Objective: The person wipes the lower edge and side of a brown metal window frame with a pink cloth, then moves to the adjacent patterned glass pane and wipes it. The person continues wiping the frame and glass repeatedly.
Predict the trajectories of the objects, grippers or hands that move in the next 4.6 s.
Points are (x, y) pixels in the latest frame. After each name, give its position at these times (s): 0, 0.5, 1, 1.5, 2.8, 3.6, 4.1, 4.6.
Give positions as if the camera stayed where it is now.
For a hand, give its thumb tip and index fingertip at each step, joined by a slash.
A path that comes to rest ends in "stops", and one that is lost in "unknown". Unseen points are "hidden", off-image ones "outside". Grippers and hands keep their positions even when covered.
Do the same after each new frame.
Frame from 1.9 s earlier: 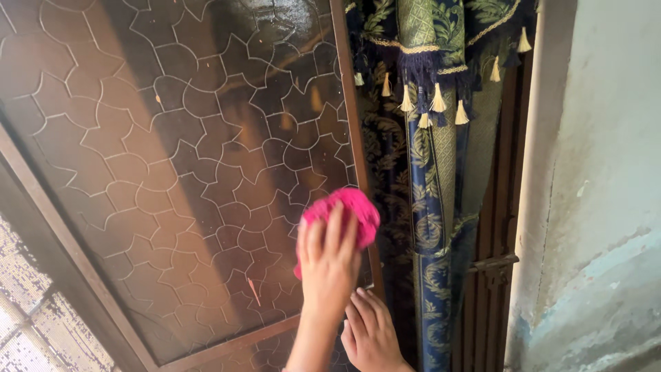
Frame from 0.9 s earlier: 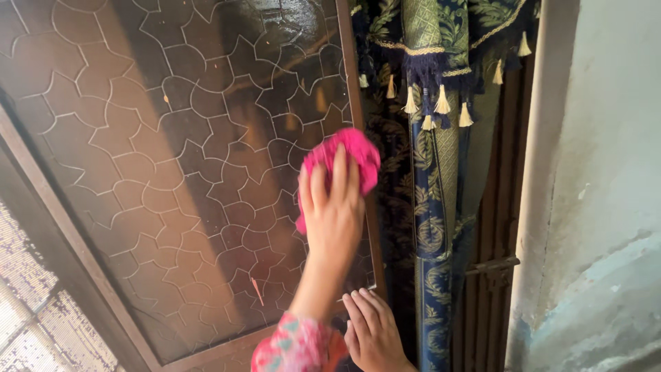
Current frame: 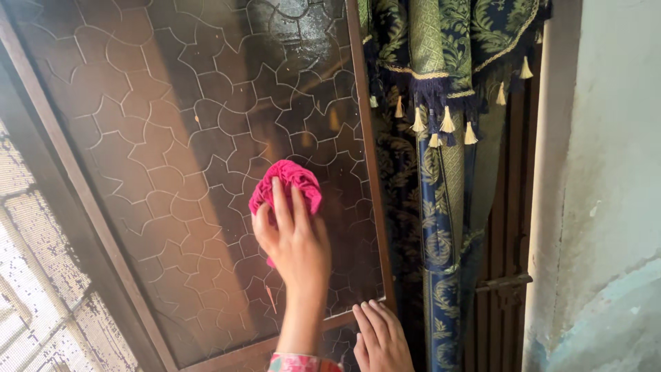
pink cloth: (286, 193) (291, 260) (303, 262) (316, 236) (245, 224) (283, 239) (192, 263) (294, 281)
left hand: (311, 217)/(293, 189) (309, 283)/(300, 256) (317, 283)/(308, 256) (332, 262)/(323, 233) (279, 249)/(254, 224) (309, 269)/(292, 239) (226, 275)/(201, 259) (310, 306)/(302, 273)
right hand: (359, 335)/(358, 308) (357, 322)/(356, 299) (349, 264)/(350, 231) (349, 268)/(354, 237) (351, 272)/(355, 239) stops

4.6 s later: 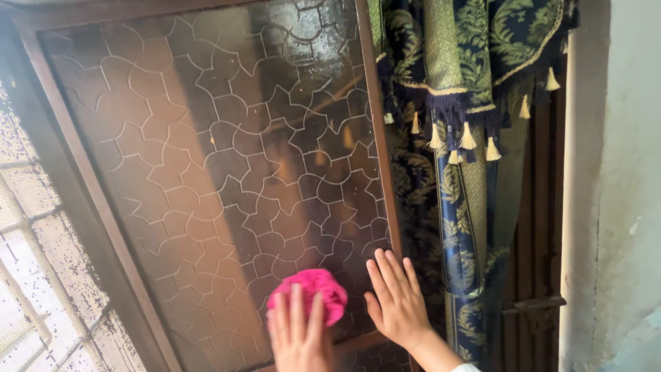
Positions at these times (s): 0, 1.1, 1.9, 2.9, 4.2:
pink cloth: (308, 299) (193, 224) (279, 187) (283, 239) (266, 181)
left hand: (323, 326)/(316, 291) (230, 240)/(200, 221) (309, 218)/(292, 185) (304, 270)/(291, 236) (291, 213)/(276, 179)
right hand: (367, 294)/(372, 261) (358, 248)/(361, 213) (359, 247)/(363, 213) (359, 252)/(363, 217) (355, 251)/(358, 218)

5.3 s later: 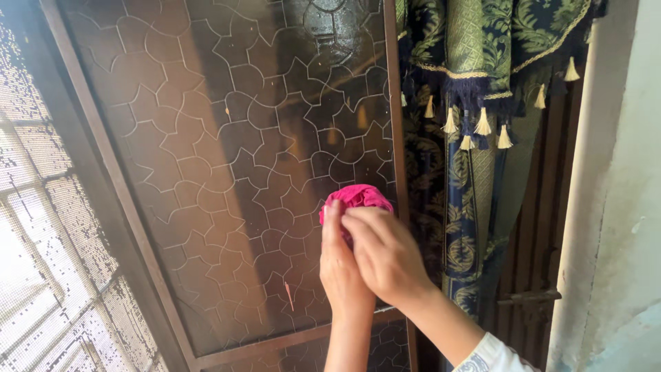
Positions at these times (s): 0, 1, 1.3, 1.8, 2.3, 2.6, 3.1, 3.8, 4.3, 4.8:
pink cloth: (356, 209) (373, 195) (378, 162) (385, 173) (395, 242) (387, 185) (384, 190) (371, 187) (375, 253) (374, 212)
left hand: (360, 234)/(328, 207) (367, 279)/(313, 230) (368, 283)/(311, 230) (372, 274)/(313, 237) (369, 274)/(313, 241) (371, 281)/(311, 244) (368, 279)/(315, 243) (343, 275)/(302, 251) (330, 264)/(308, 251) unknown
right hand: (356, 238)/(346, 215) (351, 225)/(354, 186) (356, 192)/(365, 148) (364, 202)/(369, 159) (374, 271)/(378, 236) (371, 215)/(378, 173) (369, 212)/(373, 175) (365, 221)/(362, 186) (364, 273)/(363, 249) (370, 240)/(368, 206)

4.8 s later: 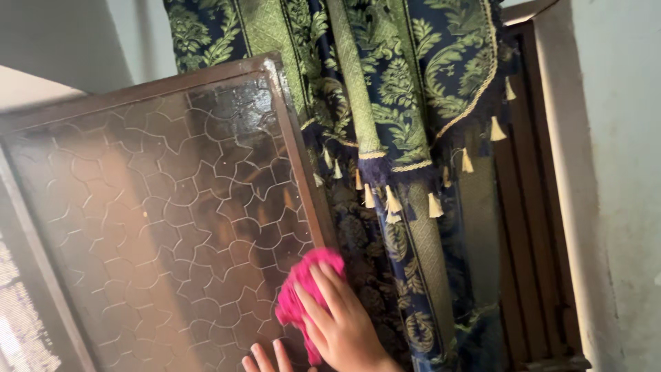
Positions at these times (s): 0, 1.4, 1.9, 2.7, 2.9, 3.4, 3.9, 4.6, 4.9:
pink cloth: (309, 291) (303, 282) (308, 311) (298, 295) (297, 288) (295, 309) (310, 358) (309, 368) (290, 309)
right hand: (307, 318)/(300, 287) (300, 309)/(294, 279) (305, 336)/(299, 304) (292, 324)/(290, 290) (289, 319)/(288, 284) (288, 337)/(288, 304) outside/(299, 348) outside/(300, 356) (283, 335)/(285, 303)

